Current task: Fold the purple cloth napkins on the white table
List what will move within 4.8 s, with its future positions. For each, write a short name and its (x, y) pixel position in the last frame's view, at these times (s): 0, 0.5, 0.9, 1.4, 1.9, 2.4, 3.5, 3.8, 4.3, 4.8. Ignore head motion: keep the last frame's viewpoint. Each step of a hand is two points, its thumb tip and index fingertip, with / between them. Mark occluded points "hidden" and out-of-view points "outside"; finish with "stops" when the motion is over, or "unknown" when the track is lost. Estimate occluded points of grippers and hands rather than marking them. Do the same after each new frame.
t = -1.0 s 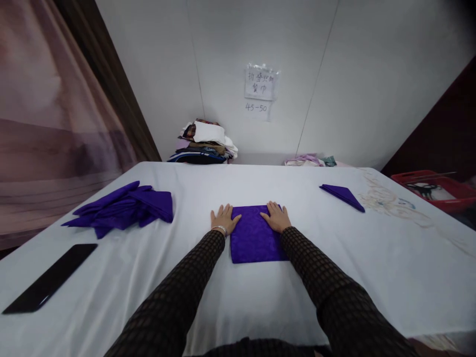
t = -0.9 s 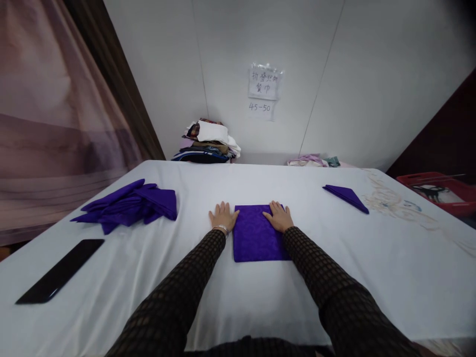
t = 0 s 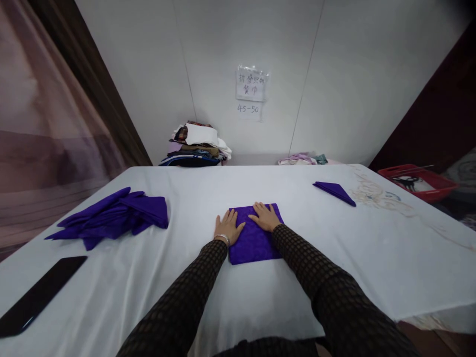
left hand: (244, 222)/(237, 212) (242, 218)/(236, 210) (240, 268)/(241, 249) (225, 263)/(229, 256) (236, 258)/(239, 257) (243, 253)/(245, 254) (240, 255)/(238, 256) (242, 255)/(238, 258) (242, 255)/(237, 259) (239, 251)/(237, 259)
right hand: (249, 216)/(251, 206) (252, 224)/(254, 211) (291, 257)/(287, 241) (271, 264)/(263, 253) (241, 265)/(238, 249) (249, 247)/(246, 251) (245, 256)/(241, 245) (246, 255)/(238, 246) (245, 257)/(238, 253) (242, 259)/(236, 254)

